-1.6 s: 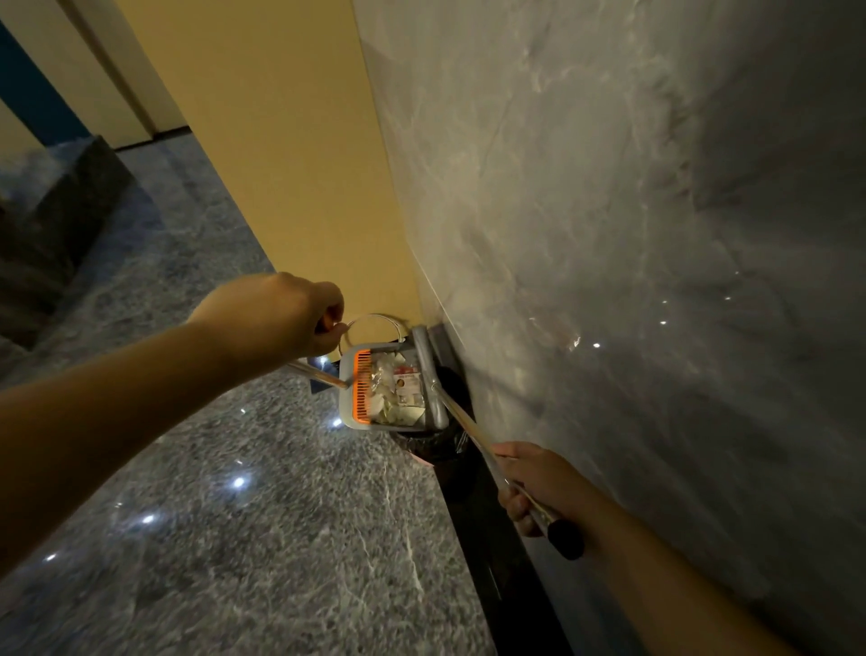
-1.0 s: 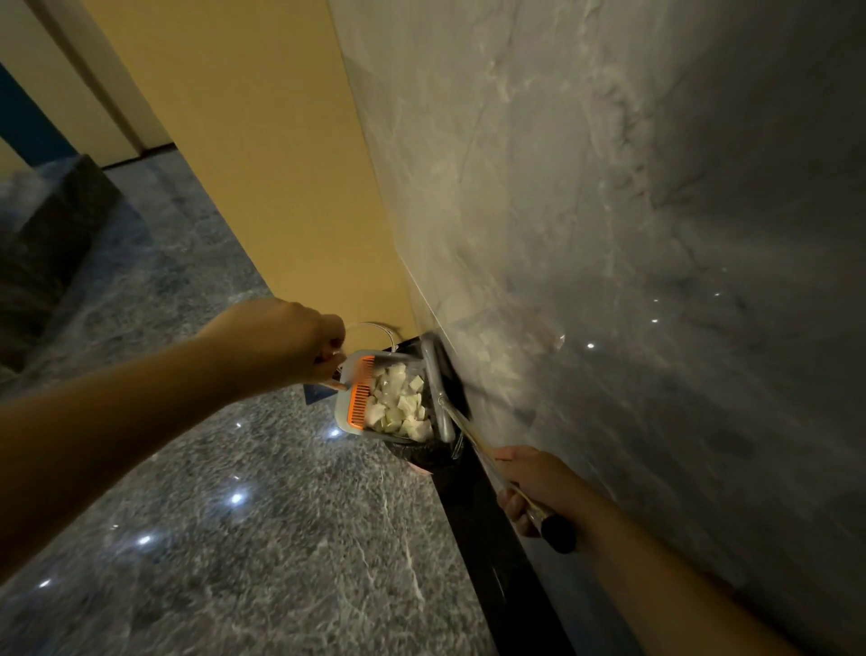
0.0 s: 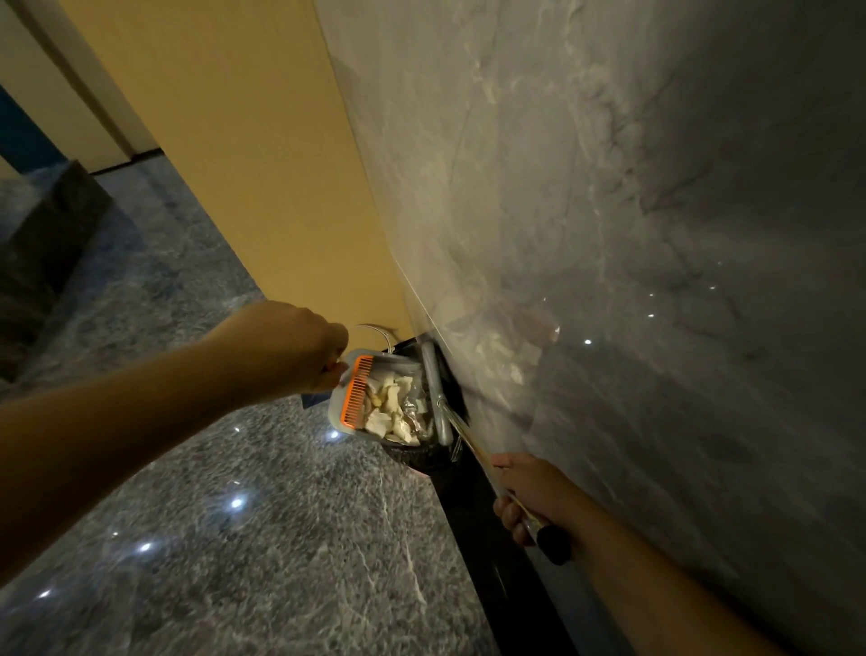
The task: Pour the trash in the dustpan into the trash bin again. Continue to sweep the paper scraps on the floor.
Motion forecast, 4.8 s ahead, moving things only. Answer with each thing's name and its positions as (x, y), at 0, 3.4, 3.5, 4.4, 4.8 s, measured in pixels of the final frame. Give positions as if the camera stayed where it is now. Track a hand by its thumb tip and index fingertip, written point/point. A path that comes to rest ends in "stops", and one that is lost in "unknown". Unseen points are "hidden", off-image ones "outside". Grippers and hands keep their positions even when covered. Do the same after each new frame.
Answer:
grey dustpan with orange comb: (375, 396) hidden (366, 407) (342, 404) (312, 439)
grey broom with metal handle: (460, 427) (450, 432) (453, 434) (455, 433) (425, 437)
heap of crumpled paper trash: (396, 410) hidden (403, 429) (417, 430) (417, 430)
right hand: (494, 470)/(493, 485) (483, 475)/(476, 469) (484, 474)/(479, 473) (489, 475)/(486, 478) (462, 476)/(455, 490)

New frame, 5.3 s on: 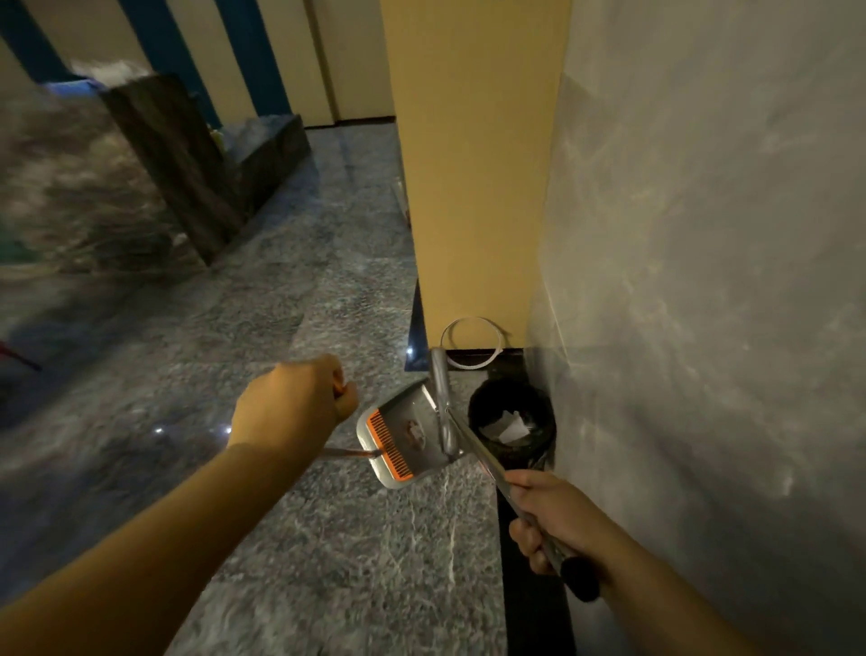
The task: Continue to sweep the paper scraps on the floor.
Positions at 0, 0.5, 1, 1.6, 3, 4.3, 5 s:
grey dustpan with orange comb: (403, 436) (175, 603) outside outside hidden hidden hidden
grey broom with metal handle: (467, 437) (252, 565) outside outside hidden hidden hidden
left hand: (351, 381)/(332, 388) (44, 607)/(24, 647) outside unknown
right hand: (509, 486)/(496, 470) (313, 604)/(300, 613) outside outside unknown

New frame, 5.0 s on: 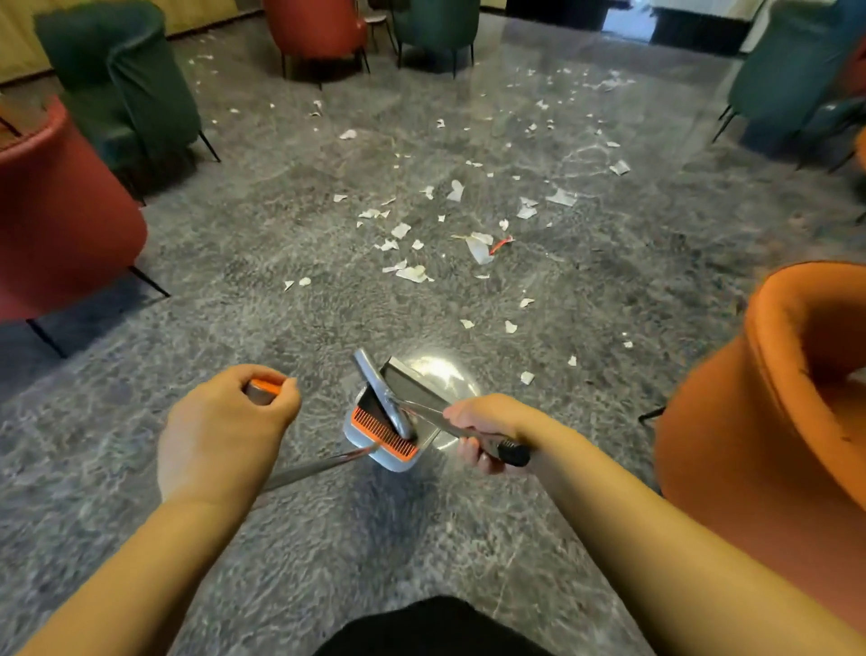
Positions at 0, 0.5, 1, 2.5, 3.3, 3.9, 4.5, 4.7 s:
grey dustpan with orange comb: (392, 421) (346, 228) (348, 150) (295, 17) outside outside outside outside
grey broom with metal handle: (424, 413) (382, 257) (376, 186) (312, 49) (264, 5) outside outside outside
left hand: (291, 372)/(286, 380) (290, 195)/(286, 196) (308, 123)/(304, 126) outside/(263, 4) outside outside outside outside
right hand: (455, 418)/(442, 419) (412, 260)/(404, 266) (400, 190)/(393, 195) (330, 52)/(324, 51) (280, 7)/(273, 7) outside outside outside

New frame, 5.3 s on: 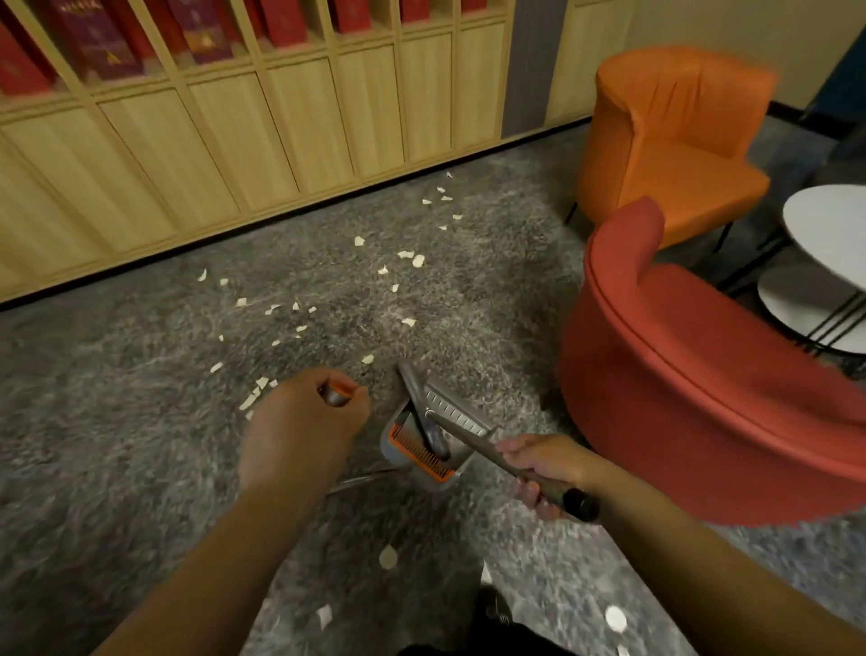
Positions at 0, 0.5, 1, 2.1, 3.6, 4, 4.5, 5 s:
grey dustpan with orange comb: (432, 438) (420, 213) (420, 116) (417, 61) (428, 66) (423, 66) stops
grey broom with metal handle: (456, 430) (439, 240) (437, 150) (445, 75) (460, 82) (455, 79) (448, 113) (450, 94)
small cluster of white paper scraps: (442, 199) (442, 199) (442, 199) (442, 199) (442, 199) (442, 199) (428, 165) (429, 110)
left hand: (362, 378)/(362, 388) (372, 177)/(372, 178) (386, 89)/(385, 93) (402, 47)/(400, 51) (409, 63)/(407, 61) (408, 61)/(404, 65) (405, 63)/(401, 66) (396, 65)/(394, 66)
right hand: (511, 452)/(496, 442) (473, 250)/(463, 245) (462, 158)/(455, 157) (462, 77)/(456, 80) (470, 86)/(471, 84) (470, 88)/(470, 78) (467, 111)/(468, 119) (468, 99)/(468, 98)

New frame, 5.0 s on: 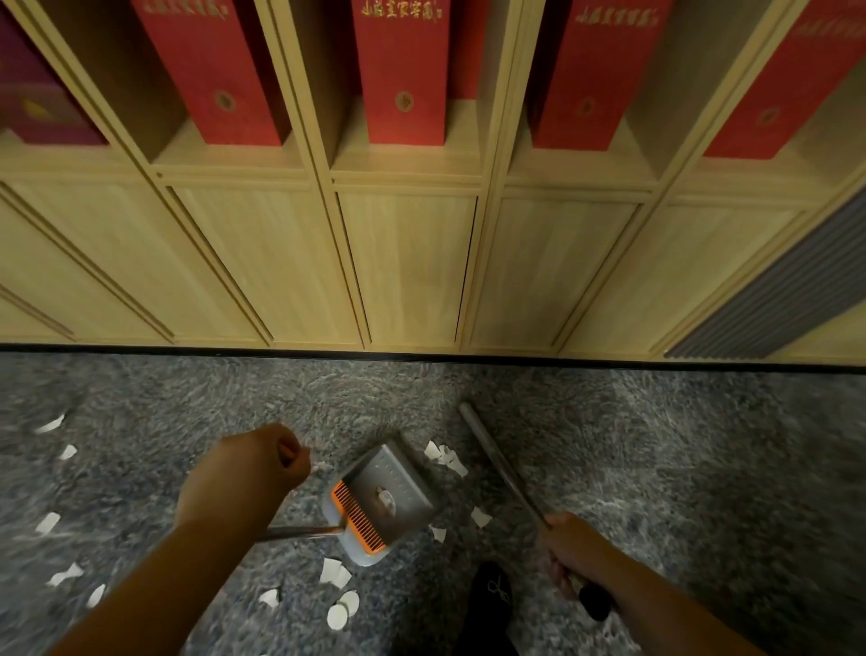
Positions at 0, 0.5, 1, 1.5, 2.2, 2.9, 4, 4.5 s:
grey dustpan with orange comb: (379, 505) (332, 595) (371, 610) (387, 651) outside outside outside outside
grey broom with metal handle: (507, 473) (498, 476) (478, 502) (486, 563) (460, 617) outside outside outside
small cluster of white paper scraps: (445, 457) (445, 457) (440, 490) (442, 563) (418, 584) outside hidden hidden
round and square paper scraps: (340, 594) (340, 594) (340, 594) (340, 594) (340, 594) (340, 594) (340, 594) outside
left hand: (307, 448)/(297, 453) (262, 557)/(245, 571) (312, 579)/(297, 587) (312, 599)/(301, 606) (311, 629)/(295, 628) outside outside outside
right hand: (543, 540)/(543, 546) (542, 521)/(544, 531) (537, 548)/(537, 550) (563, 629)/(552, 633) outside outside outside outside

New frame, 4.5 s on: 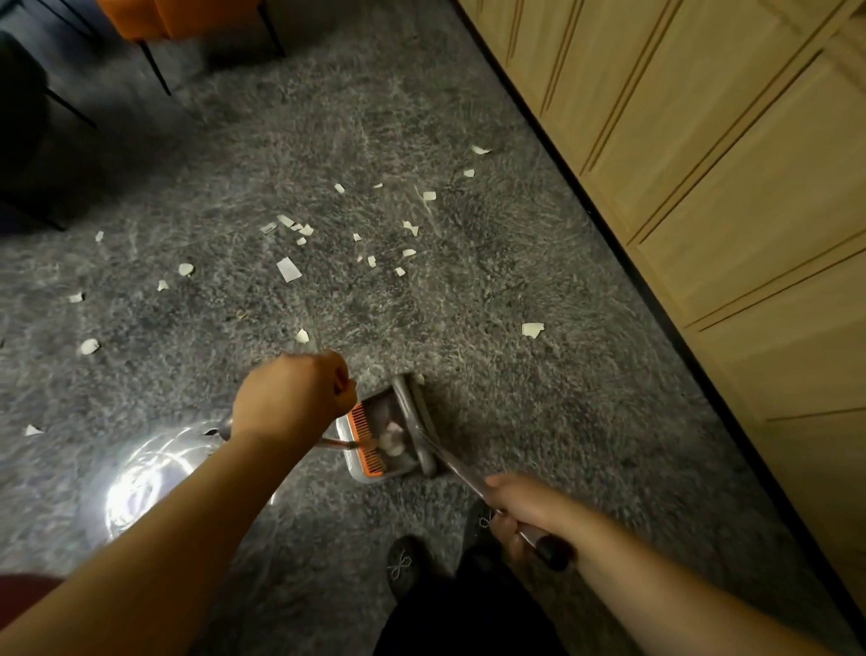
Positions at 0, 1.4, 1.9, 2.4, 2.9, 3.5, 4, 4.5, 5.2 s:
grey dustpan with orange comb: (382, 434) (226, 440) (208, 458) (200, 500) (399, 372) (551, 260) (572, 234) (552, 241) (477, 161)
grey broom with metal handle: (440, 450) (365, 371) (312, 435) (310, 456) (481, 355) (640, 263) (592, 269) (566, 281) (531, 202)
notched white paper scrap: (533, 329) (533, 329) (533, 329) (533, 329) (533, 329) (533, 329) (483, 340) (473, 341) (433, 284)
round and square paper scraps: (392, 438) (232, 469) (218, 483) (216, 509) (400, 386) (528, 288) (548, 265) (530, 271) (463, 197)
left hand: (349, 376)/(339, 374) (136, 387)/(124, 395) (127, 419)/(119, 426) (133, 445)/(126, 459) (344, 336)/(334, 354) (532, 193)/(524, 208) (540, 184)/(531, 199) (533, 183)/(522, 198) (440, 131)/(440, 139)
right hand: (494, 504)/(482, 501) (404, 402)/(392, 400) (357, 471)/(349, 465) (391, 490)/(383, 469) (543, 403)/(539, 387) (677, 295)/(666, 294) (636, 301)/(628, 300) (627, 321)/(622, 326) (583, 241)/(576, 246)

